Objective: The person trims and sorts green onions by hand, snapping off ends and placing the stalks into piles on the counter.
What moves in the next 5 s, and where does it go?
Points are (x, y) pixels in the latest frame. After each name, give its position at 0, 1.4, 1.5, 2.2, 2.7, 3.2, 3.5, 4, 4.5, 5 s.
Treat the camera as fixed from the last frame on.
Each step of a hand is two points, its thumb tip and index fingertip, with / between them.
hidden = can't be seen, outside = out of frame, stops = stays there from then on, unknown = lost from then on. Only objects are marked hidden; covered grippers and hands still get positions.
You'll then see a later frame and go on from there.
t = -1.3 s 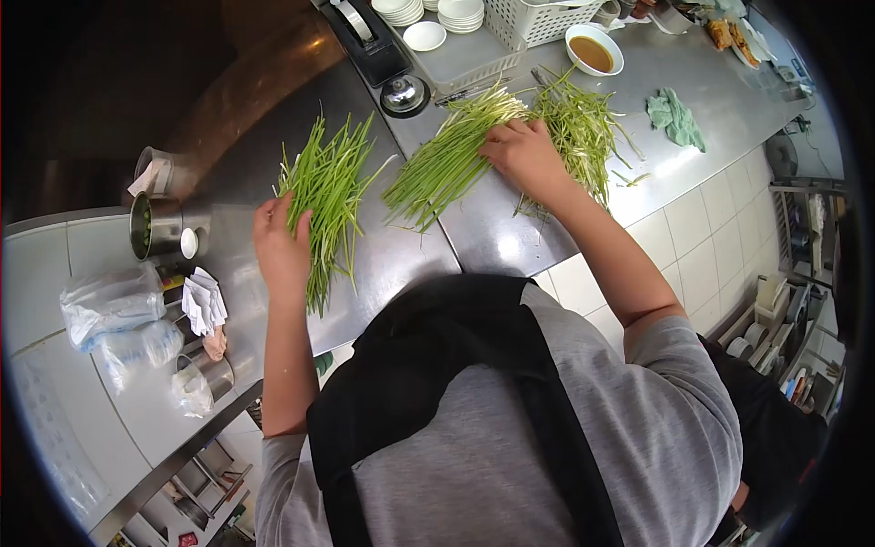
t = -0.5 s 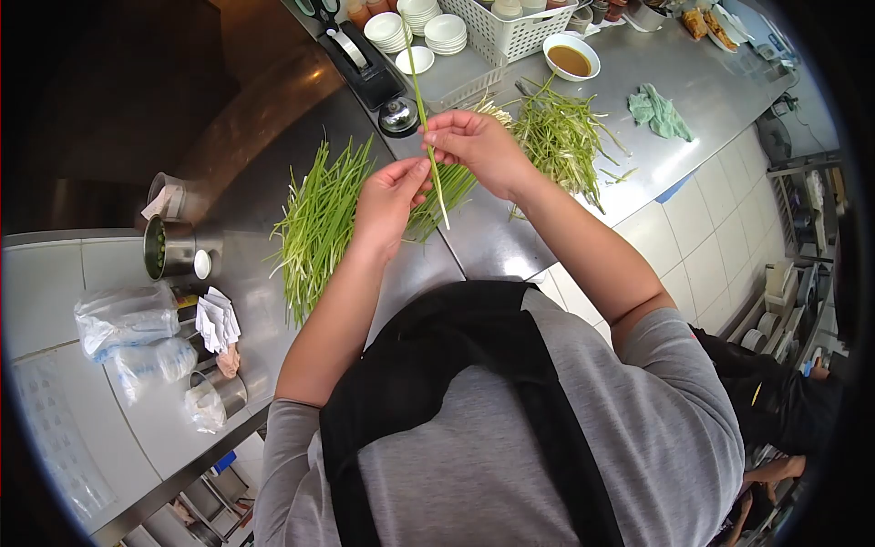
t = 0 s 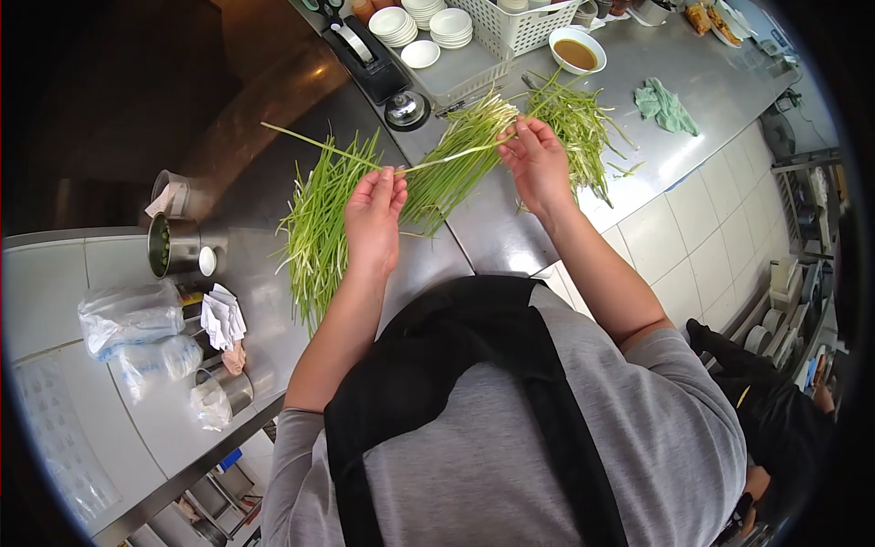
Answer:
green onion stalk: (392, 170) (317, 251) (310, 255) hidden hidden hidden hidden hidden hidden hidden
green onion stalk: hidden hidden hidden (443, 165) (417, 153) (301, 225) hidden hidden hidden hidden
green onion stalk: hidden hidden hidden hidden hidden hidden (478, 145) (467, 130) (496, 126) (467, 183)
left hand: (385, 172)/(393, 171) (329, 255)/(323, 252) (320, 261)/(310, 254) (451, 183)/(459, 180) (434, 184)/(442, 179) (310, 238)/(304, 227) (347, 209)/(337, 192) (457, 168)/(455, 158) (473, 163)/(458, 131) (449, 173)/(458, 156)
right hand: (522, 124)/(517, 119) (522, 145)/(525, 146) (515, 153)/(527, 157) (476, 139)/(470, 141) (477, 153)/(473, 143) (488, 165)/(483, 161) (483, 143)/(478, 136) (463, 109)/(456, 106) (488, 109)/(483, 105) (456, 168)/(445, 166)

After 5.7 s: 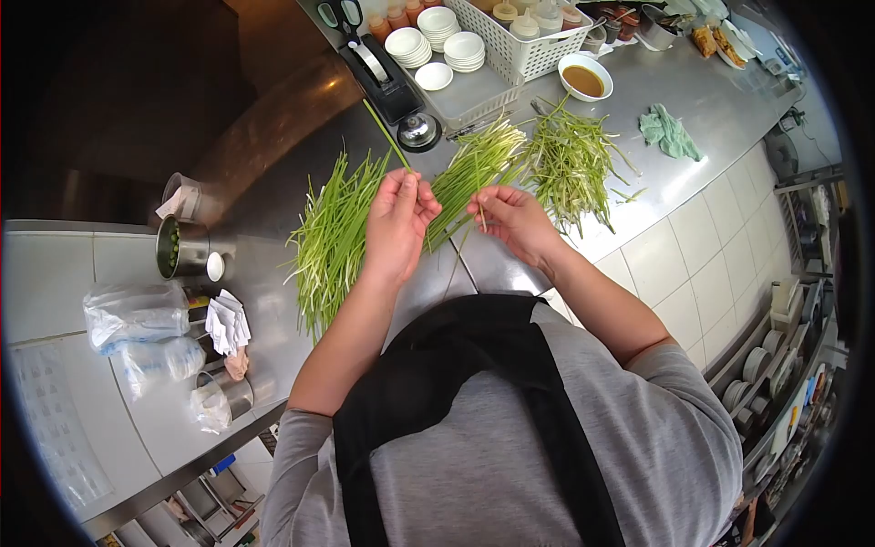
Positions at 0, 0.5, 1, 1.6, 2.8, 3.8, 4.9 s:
green onion stalk: (403, 159) (437, 209) (435, 212) (329, 224) hidden hidden hidden
green onion stalk: hidden hidden hidden hidden (486, 180) (429, 166) (389, 175)
left hand: (408, 179)/(418, 177) (462, 218)/(460, 214) (448, 209)/(457, 201) (347, 239)/(336, 222) (457, 264)/(456, 254) (444, 188)/(449, 184) (406, 189)/(415, 185)
right hand: (480, 196)/(472, 200) (464, 207)/(459, 207) (460, 225)/(454, 225) (567, 134)/(562, 121) (495, 185)/(492, 182) (443, 166)/(437, 164) (472, 198)/(462, 202)

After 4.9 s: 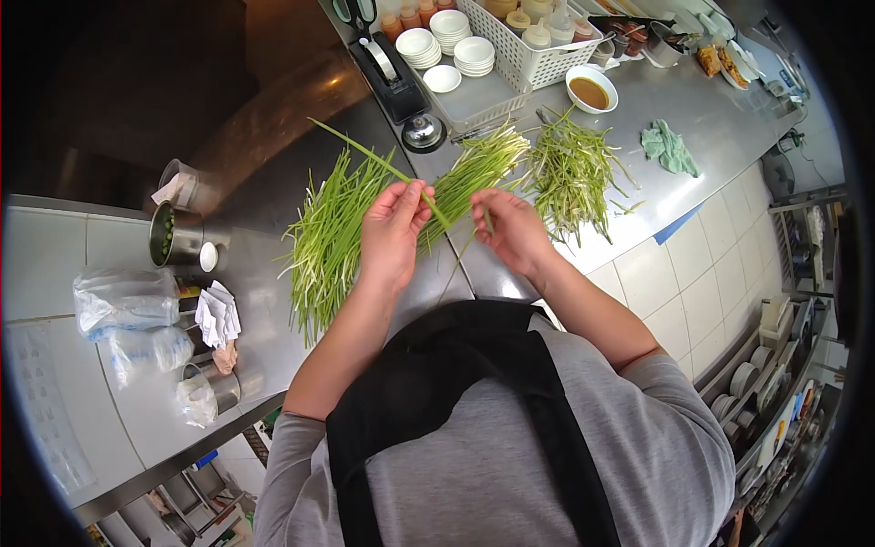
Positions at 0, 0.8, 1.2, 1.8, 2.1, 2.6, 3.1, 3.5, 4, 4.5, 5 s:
green onion stalk: hidden hidden (441, 168) (394, 187) (373, 191) (429, 244) (407, 250) (413, 256) hidden hidden hidden
green onion stalk: hidden hidden hidden hidden hidden hidden hidden hidden (456, 203) (454, 197) (453, 147)
left hand: (413, 187)/(422, 184) (349, 235)/(341, 219) (421, 239)/(422, 230) (402, 194)/(414, 189) (384, 194)/(395, 188) (433, 233)/(443, 234) (407, 253)/(414, 255) (412, 261)/(417, 262) (323, 233)/(319, 219) (465, 276)/(475, 245) (462, 215)/(461, 197)
right hand: (477, 201)/(467, 204) (486, 187)/(486, 184) (481, 192)/(476, 187) (450, 232)/(449, 229) (462, 210)/(456, 210) (456, 213)/(436, 198) (484, 191)/(470, 175) (455, 219)/(439, 212) (543, 152)/(538, 138) (497, 203)/(494, 198) (490, 196)/(483, 197)

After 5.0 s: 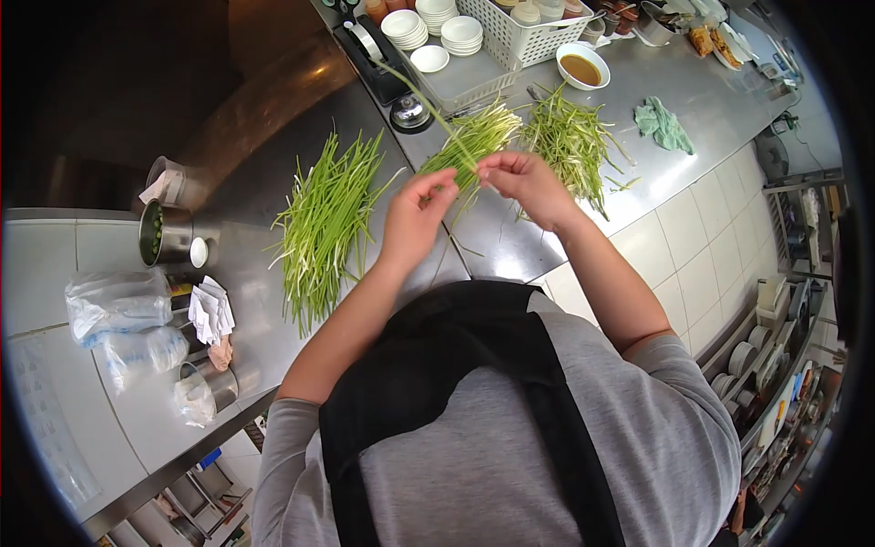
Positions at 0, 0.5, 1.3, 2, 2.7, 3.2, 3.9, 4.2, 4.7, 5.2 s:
green onion stalk: (443, 123) (420, 148) (404, 167) (444, 208) hidden hidden hidden hidden hidden hidden
green onion stalk: hidden hidden hidden hidden hidden hidden hidden (474, 119) (490, 129) (520, 114)
green onion stalk: hidden hidden hidden hidden hidden hidden hidden (443, 117) (405, 163) (433, 176)
left hand: (454, 192)/(453, 175) (446, 183)/(448, 178) (431, 173)/(451, 178) (450, 211)/(461, 212) (402, 193)/(389, 168) (367, 205)/(358, 195) (386, 222)/(375, 191) (417, 218)/(411, 194) (451, 186)/(454, 187) (445, 211)/(437, 200)
right hand: (483, 172)/(476, 173) (460, 183)/(454, 185) (481, 188)/(479, 186) (470, 191)/(460, 172) (473, 196)/(466, 189) (533, 141)/(525, 129) (504, 158)/(499, 150) (504, 157)/(500, 156) (489, 169)/(484, 166) (515, 143)/(512, 142)

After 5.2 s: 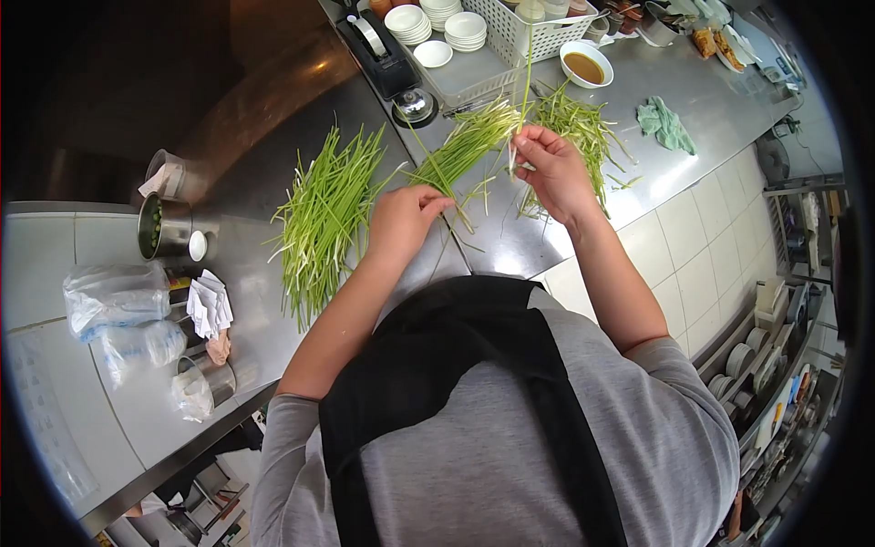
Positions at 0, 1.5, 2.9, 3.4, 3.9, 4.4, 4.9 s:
green onion stalk: (524, 109) (511, 131) (482, 140) (453, 166) (448, 188) (438, 199) (409, 175)
green onion stalk: (436, 170) (432, 150) stops
left hand: (447, 205)/(439, 194) (479, 193)/(473, 186) (458, 211)/(454, 172) (456, 180)/(464, 178) (449, 197)/(450, 194) (435, 206)/(437, 199) (411, 196)/(424, 188)
right hand: (518, 138)/(516, 137) (499, 151)/(500, 153) (476, 179)/(480, 179) (482, 184)/(481, 177) (486, 173)/(473, 159) (535, 135)/(524, 125) (530, 148)/(534, 116)

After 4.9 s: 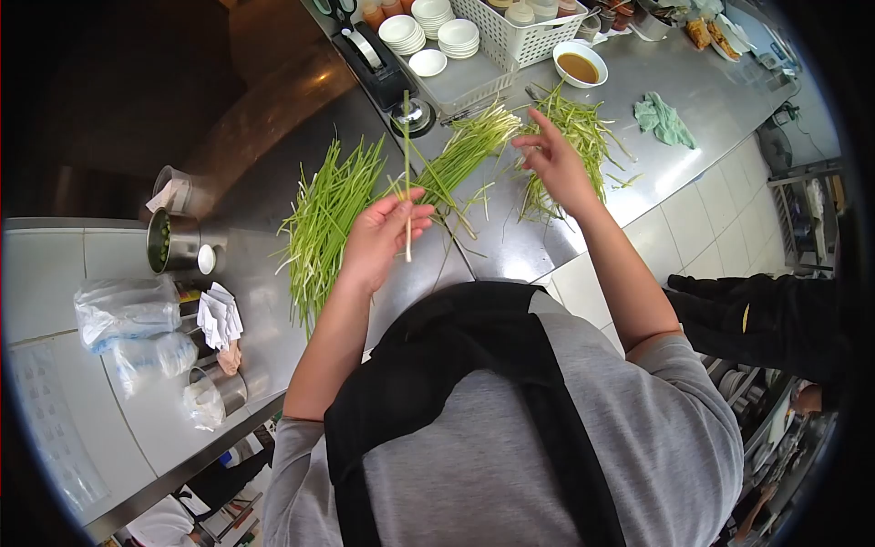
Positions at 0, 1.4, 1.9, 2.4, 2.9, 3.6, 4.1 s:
green onion stalk: (436, 181) (434, 159) (456, 151) (538, 115) (458, 158) (421, 165) (416, 152)
left hand: (409, 205)/(423, 197) (468, 241)/(473, 228) (447, 200)/(438, 193) (437, 228)/(431, 212) (451, 189)/(454, 181) (430, 188)/(433, 181) (428, 182)/(432, 174)
right hand: (526, 152)/(529, 120) (460, 189)/(464, 184) (470, 182)/(466, 183) (530, 132)/(526, 132) (469, 184)/(466, 187) (486, 169)/(479, 173) (499, 177)/(500, 164)

